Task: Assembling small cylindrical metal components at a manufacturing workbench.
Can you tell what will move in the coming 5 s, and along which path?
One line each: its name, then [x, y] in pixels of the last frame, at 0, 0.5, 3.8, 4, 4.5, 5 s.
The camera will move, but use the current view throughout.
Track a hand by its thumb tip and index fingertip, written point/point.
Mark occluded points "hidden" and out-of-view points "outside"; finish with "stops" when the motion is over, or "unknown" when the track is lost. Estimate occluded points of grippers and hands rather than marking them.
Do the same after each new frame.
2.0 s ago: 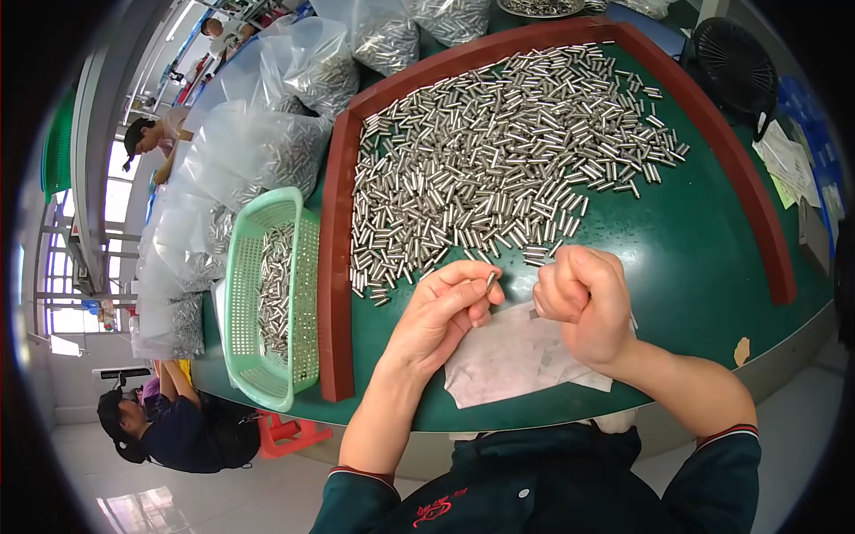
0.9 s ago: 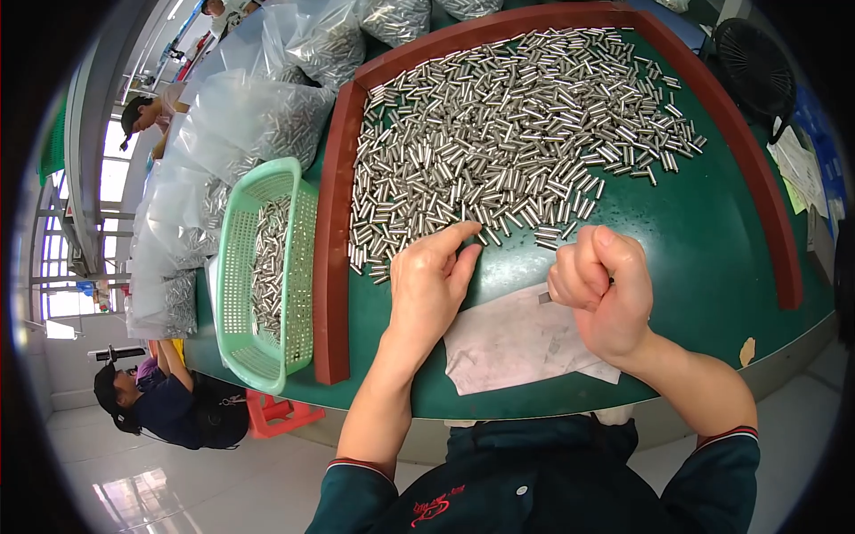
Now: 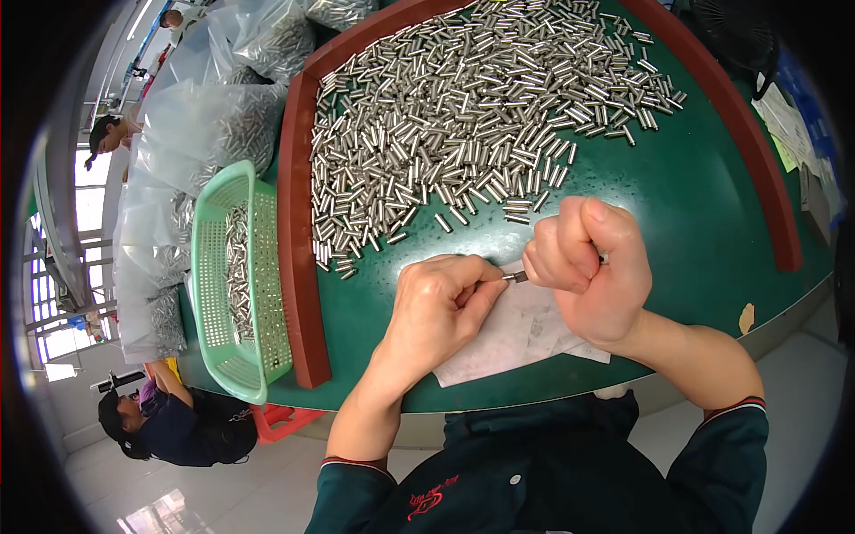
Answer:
small metal cylinder: hidden hidden [503, 280] [503, 281] [505, 280] [454, 240]
left hand: [493, 286]/[490, 278] [495, 289]/[486, 286] [488, 288]/[483, 283] [485, 288]/[480, 288] [490, 289]/[483, 289] [443, 243]/[446, 243]

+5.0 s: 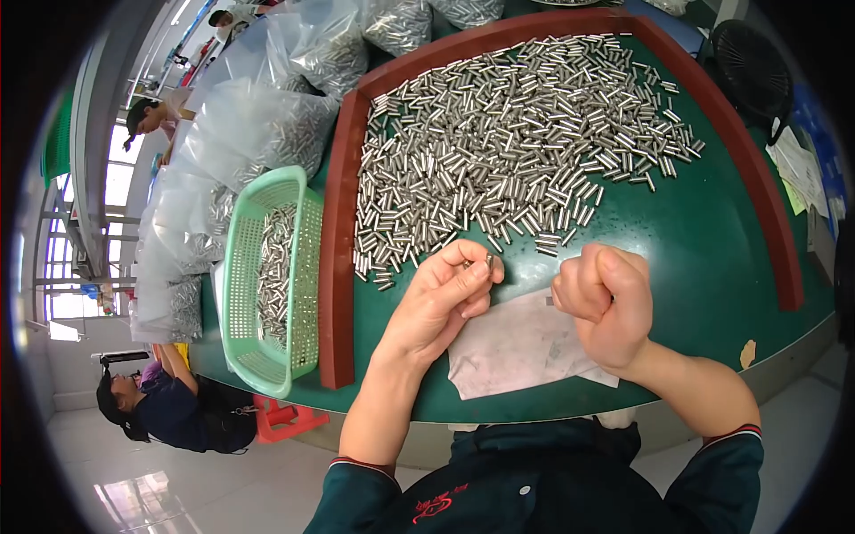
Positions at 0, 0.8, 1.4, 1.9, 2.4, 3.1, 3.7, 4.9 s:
small metal cylinder: [494, 244] [494, 243] [533, 302] [532, 303] [531, 303] [493, 268] hidden hidden
left hand: [480, 265]/[482, 265] [479, 252]/[478, 237] [519, 311]/[512, 306] [517, 310]/[510, 308] [519, 307]/[510, 306] [480, 262]/[496, 257] [464, 237]/[465, 217] [512, 311]/[505, 309]
right hand: [597, 253]/[603, 307] [597, 237]/[605, 292] [608, 238]/[608, 296] [602, 247]/[604, 303] [586, 239]/[594, 298] [595, 240]/[606, 294] [598, 233]/[608, 287] unknown

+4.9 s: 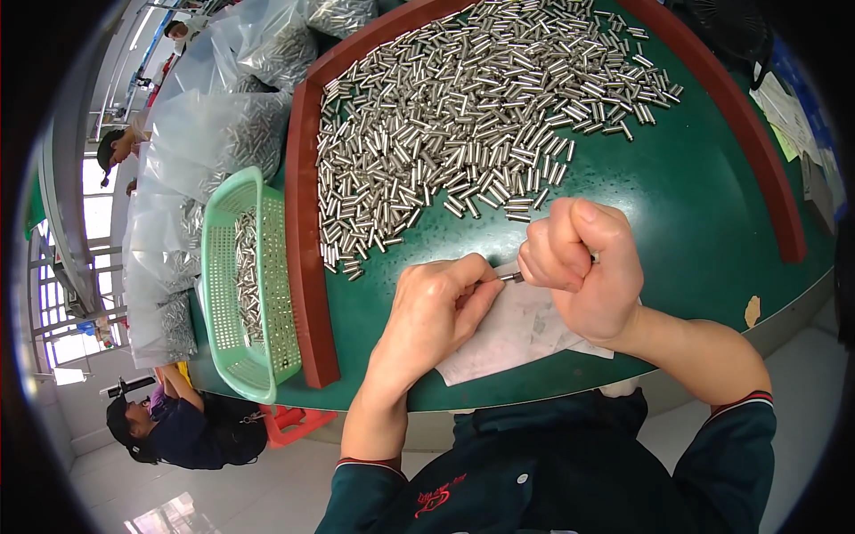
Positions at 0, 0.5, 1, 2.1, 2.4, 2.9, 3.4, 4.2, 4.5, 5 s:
small metal cylinder: [506, 278] [506, 278] hidden [447, 235] [443, 228] hidden hidden hidden hidden hidden
small metal cylinder: hidden hidden hidden hidden hidden hidden [464, 236] [500, 277] stops

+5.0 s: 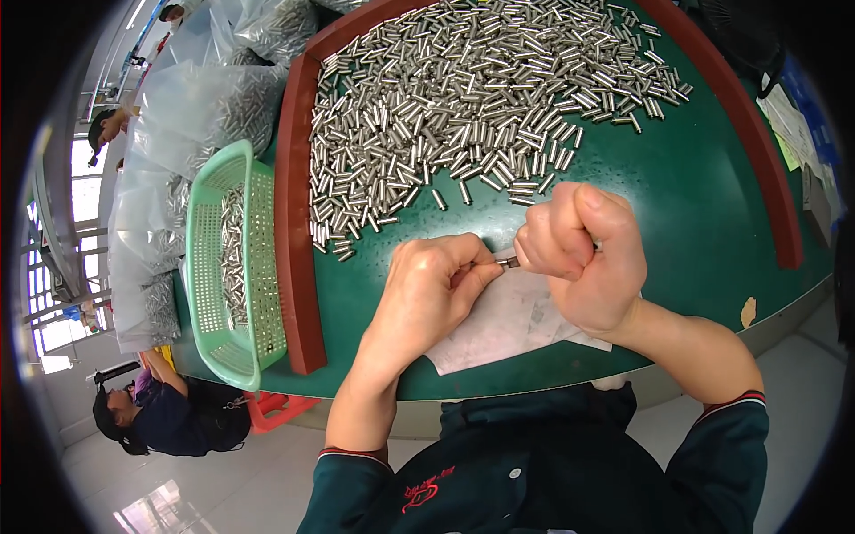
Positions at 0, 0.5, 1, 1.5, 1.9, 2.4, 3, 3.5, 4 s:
small metal cylinder: [502, 262] [500, 262] [461, 229] hidden hidden hidden hidden hidden hidden
left hand: [489, 270]/[479, 267] [489, 269]/[475, 269] [443, 230]/[452, 225] [382, 188]/[421, 207] [413, 218]/[398, 220] [481, 275]/[478, 272] [484, 275]/[481, 271] [485, 274]/[482, 272] [474, 266]/[468, 271]
right hand: [580, 185]/[585, 253] [547, 222]/[560, 276] [556, 210]/[573, 267] [557, 201]/[574, 263] [562, 200]/[575, 262] [572, 198]/[582, 262] [575, 198]/[589, 261] [574, 200]/[581, 264] [547, 208]/[565, 263]

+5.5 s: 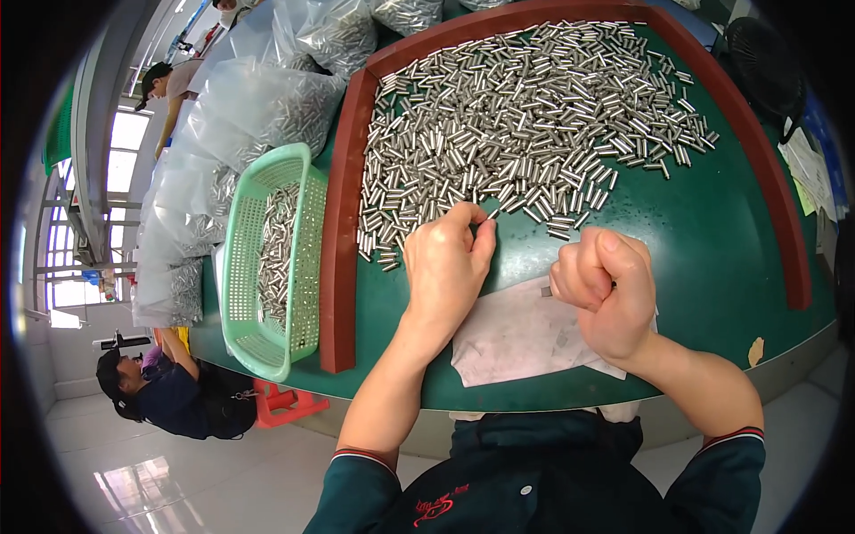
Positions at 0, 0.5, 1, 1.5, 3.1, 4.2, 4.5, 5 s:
small metal hand tool: [546, 291] [557, 277] [553, 280] [550, 279] hidden [560, 280] stops
small metal cylinder: [493, 215] [536, 281] [536, 282] [536, 280] hidden hidden hidden hidden
small metal cylinder: hidden hidden hidden hidden [460, 219] [536, 285] stops
left hand: [483, 227]/[474, 228] [517, 288]/[516, 283] [516, 289]/[512, 286] [520, 288]/[516, 285] [457, 232]/[448, 227] [515, 293]/[513, 288] stops
right hand: [595, 237]/[603, 293] [620, 221]/[617, 282] [612, 218]/[615, 278] [583, 231]/[594, 282] unknown

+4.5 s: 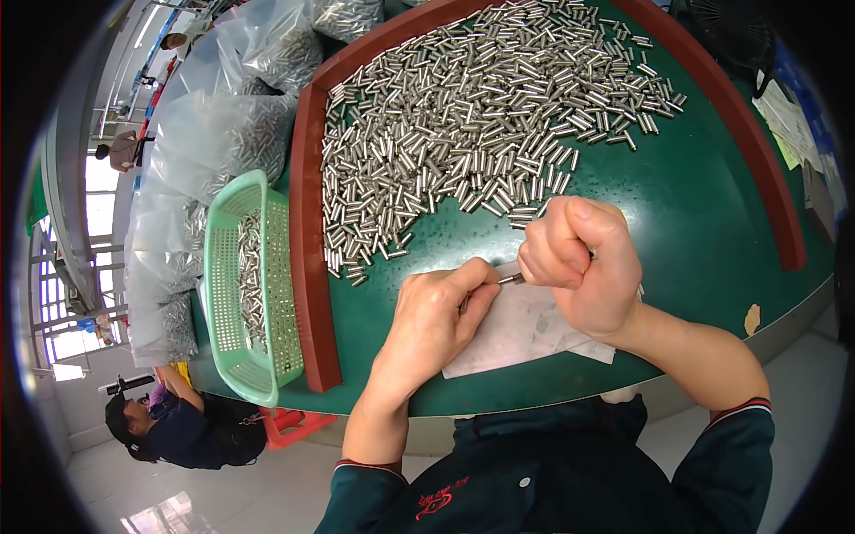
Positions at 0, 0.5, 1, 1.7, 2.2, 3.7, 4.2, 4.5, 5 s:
small metal cylinder: [506, 280] [507, 280] [460, 267] [462, 249] hidden hidden hidden hidden hidden
left hand: [486, 291]/[483, 286] [486, 292]/[486, 287] [449, 273]/[448, 270] [448, 256]/[464, 239] [399, 230]/[427, 235] [480, 294]/[480, 288] [488, 292]/[489, 289] stops

